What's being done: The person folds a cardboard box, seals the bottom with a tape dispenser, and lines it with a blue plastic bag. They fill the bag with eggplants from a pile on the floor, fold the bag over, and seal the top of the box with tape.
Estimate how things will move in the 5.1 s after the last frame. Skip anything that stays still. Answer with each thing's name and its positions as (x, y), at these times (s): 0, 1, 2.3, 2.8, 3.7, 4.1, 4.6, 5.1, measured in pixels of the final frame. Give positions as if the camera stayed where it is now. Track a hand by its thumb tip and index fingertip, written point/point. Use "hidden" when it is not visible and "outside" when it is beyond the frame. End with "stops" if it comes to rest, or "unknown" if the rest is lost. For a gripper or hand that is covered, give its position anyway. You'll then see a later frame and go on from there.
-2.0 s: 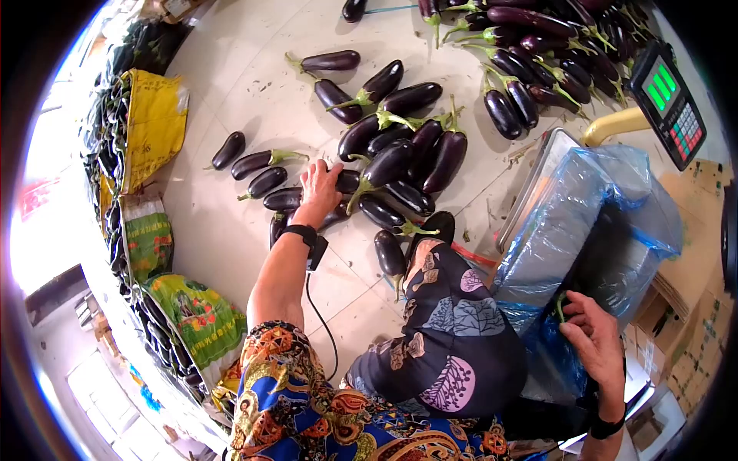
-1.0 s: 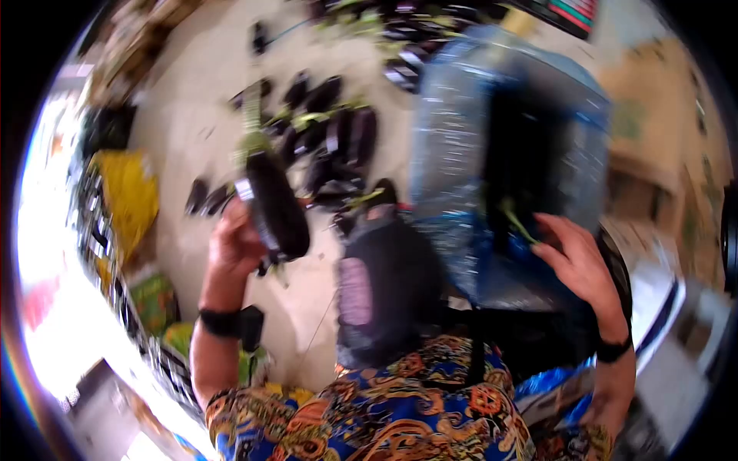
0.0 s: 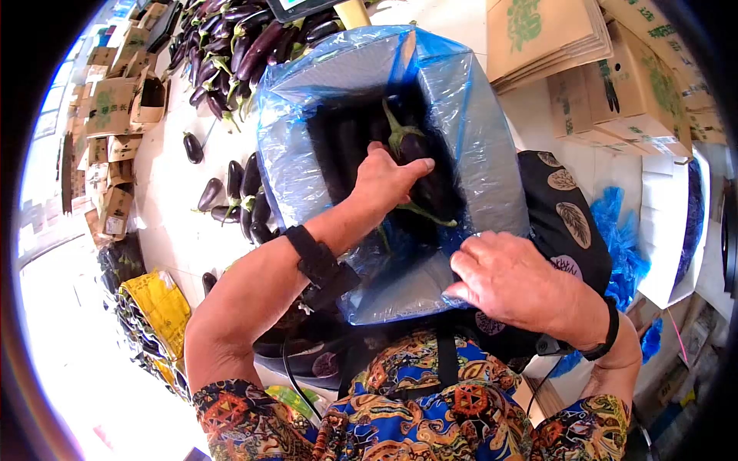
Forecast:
dark purple eggplant: (427, 173) (441, 182) hidden hidden hidden hidden hidden hidden
dark purple eggplant: (251, 175) (251, 175) (251, 175) (251, 175) (250, 168) (304, 223) (404, 216) (420, 215)
dark purple eggplant: (257, 234) (257, 234) (257, 234) (265, 239) (249, 242) (249, 242) (251, 249) (252, 254)
left hand: (430, 164)/(396, 159) (422, 228)/(420, 209) (164, 172)/(174, 151) (280, 248)/(261, 245) (250, 184)/(239, 172) (275, 215)/(269, 185) (262, 198)/(259, 179) (260, 266)/(255, 261)
right hand: (453, 294)/(468, 272) (420, 151)/(424, 134) (415, 178)/(414, 164) (415, 214)/(420, 207) (402, 183)/(408, 173) (295, 181)/(310, 159) (380, 207)/(415, 174) (392, 208)/(417, 163)

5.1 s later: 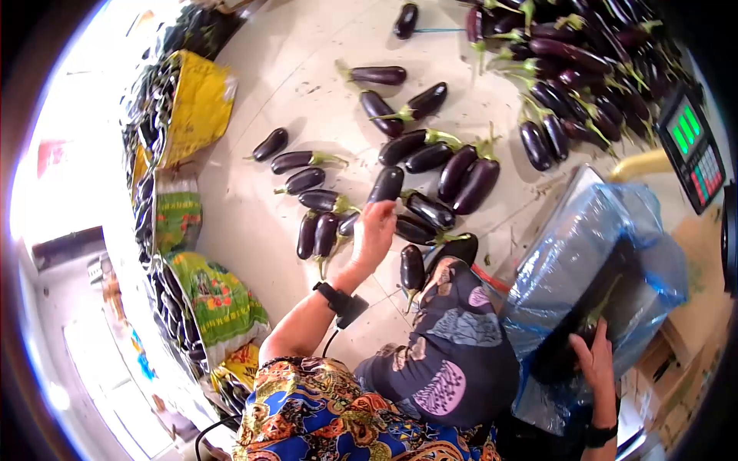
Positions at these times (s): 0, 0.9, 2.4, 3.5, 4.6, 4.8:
dark purple eggplant: (293, 160) (295, 164) (565, 345) (556, 338) stops
dark purple eggplant: (325, 234) (325, 234) hidden (326, 236) (532, 196) (701, 332)
left hand: (392, 215)/(391, 204) (300, 167)/(311, 151) (568, 316)/(601, 285) (318, 241)/(309, 229) (526, 276)/(516, 169) (640, 397)/(704, 330)
right hand: (574, 337)/(597, 317) (571, 339)/(600, 319) (578, 341)/(596, 323) (590, 347)/(602, 325) (642, 359)/(651, 295) unknown

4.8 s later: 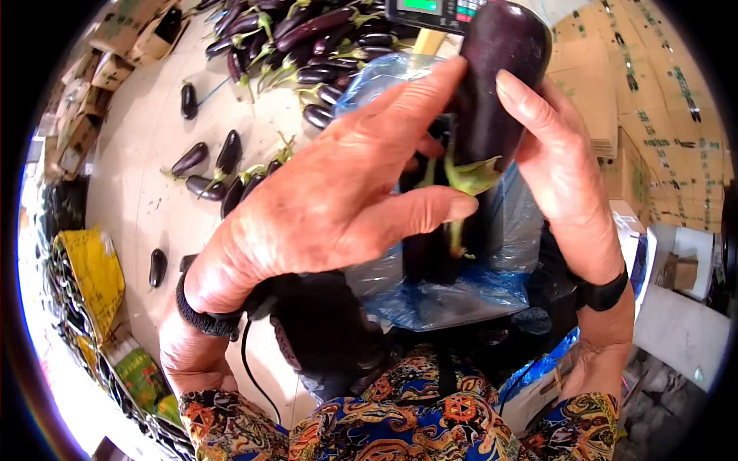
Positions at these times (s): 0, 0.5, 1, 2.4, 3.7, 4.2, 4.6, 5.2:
dark purple eggplant: (498, 86) (466, 155) (470, 160) stops
left hand: (446, 209)/(458, 75) (289, 223)/(292, 214) (285, 263)/(286, 255) (243, 297)/(243, 297) (248, 248)/(231, 247) (229, 216)/(214, 214) (237, 201)/(234, 212) (225, 215)/(229, 195)
right hand: (517, 74)/(477, 68) (472, 157)/(489, 130) (485, 164)/(482, 129) (481, 198)/(479, 189) (466, 191)/(465, 184) (468, 190)/(467, 185) (465, 188)/(467, 186) (472, 178)/(472, 169)

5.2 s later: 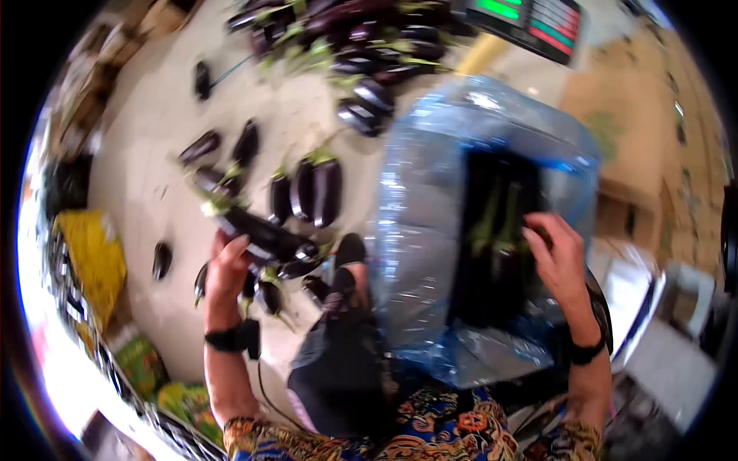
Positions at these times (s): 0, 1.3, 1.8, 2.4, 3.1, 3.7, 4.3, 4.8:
dark purple eggplant: (503, 286) (519, 295) (534, 305) (534, 305) (534, 305) (510, 296) (492, 285) (492, 285)
dark purple eggplant: (261, 235) (538, 205) (506, 211) (526, 204) (556, 242) (562, 302) (537, 297) (540, 294)
left hand: (244, 239)/(247, 208) (501, 229)/(533, 223) (481, 231)/(530, 220) (508, 236)/(538, 229) (538, 249)/(565, 227) (537, 289)/(524, 246) (491, 281)/(510, 239) (502, 268)/(515, 239)
right hand: (532, 232)/(533, 221) (505, 282)/(518, 244) (508, 284)/(518, 256) (530, 272)/(530, 263) (592, 242)/(591, 239) (565, 266)/(572, 255) (526, 272)/(541, 249) (520, 285)/(538, 245)

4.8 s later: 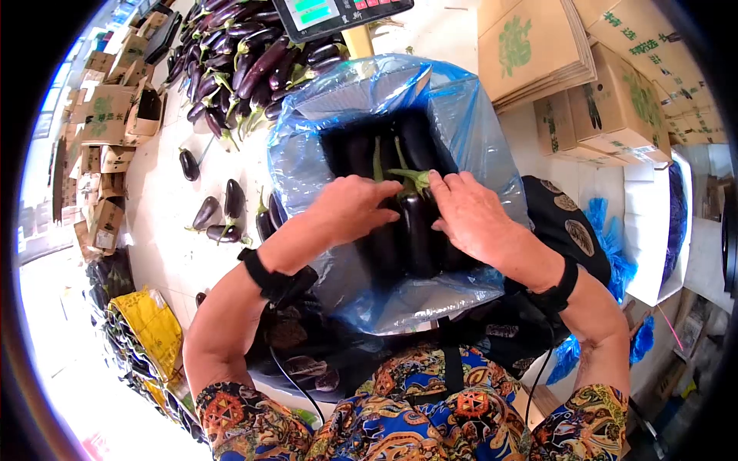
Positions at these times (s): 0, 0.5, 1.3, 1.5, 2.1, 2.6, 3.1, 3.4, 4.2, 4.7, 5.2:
blue plastic bag: (395, 194) (399, 191) (414, 204) (406, 210) (397, 220) (389, 216) (388, 208) (393, 228) (409, 227) (397, 239) (402, 194)
left hand: (395, 213)/(400, 183) (304, 136)/(285, 104) (344, 218)/(348, 212) (371, 277)/(386, 258) (308, 220)/(299, 171) (297, 230)/(278, 168) (301, 231)/(275, 212) (312, 256)/(299, 244) (371, 315)/(368, 306) (360, 273)/(359, 266) (410, 209)/(415, 198)
right hand: (438, 224)/(435, 178) (459, 61)/(466, 61) (484, 111)/(494, 111) (482, 231)/(496, 224) (467, 225)/(470, 207) (489, 219)/(491, 161) (464, 205)/(471, 161) (468, 238)/(481, 207) (487, 305)/(486, 300) (475, 230)/(453, 237) (412, 248)/(403, 211)

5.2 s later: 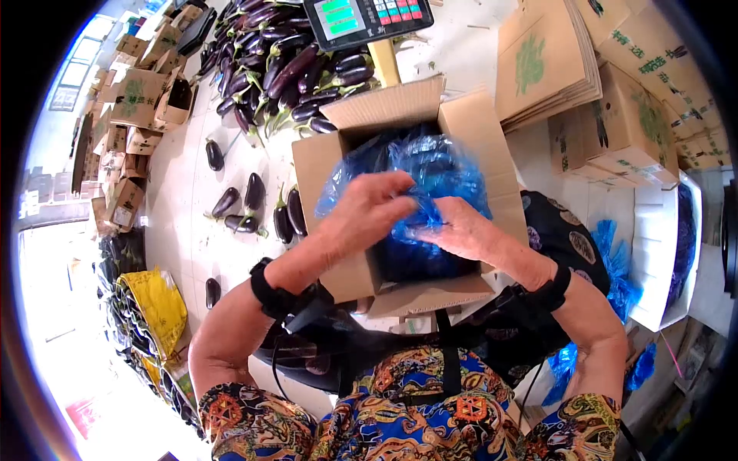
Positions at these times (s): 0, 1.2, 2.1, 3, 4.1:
cardboard box: (406, 198) (390, 159) (399, 167) (402, 190) (402, 190)
blue plastic bag: (409, 196) (426, 179) (431, 185) (409, 192) (409, 196)
left hand: (412, 204)/(418, 196) (315, 182)/(322, 193) (337, 177)/(338, 187) (393, 183)/(410, 136) (383, 134)/(389, 126)
right hand: (412, 243)/(407, 209) (505, 158)/(507, 160) (493, 168)/(500, 178) (421, 181)/(427, 180) (398, 194)/(392, 179)

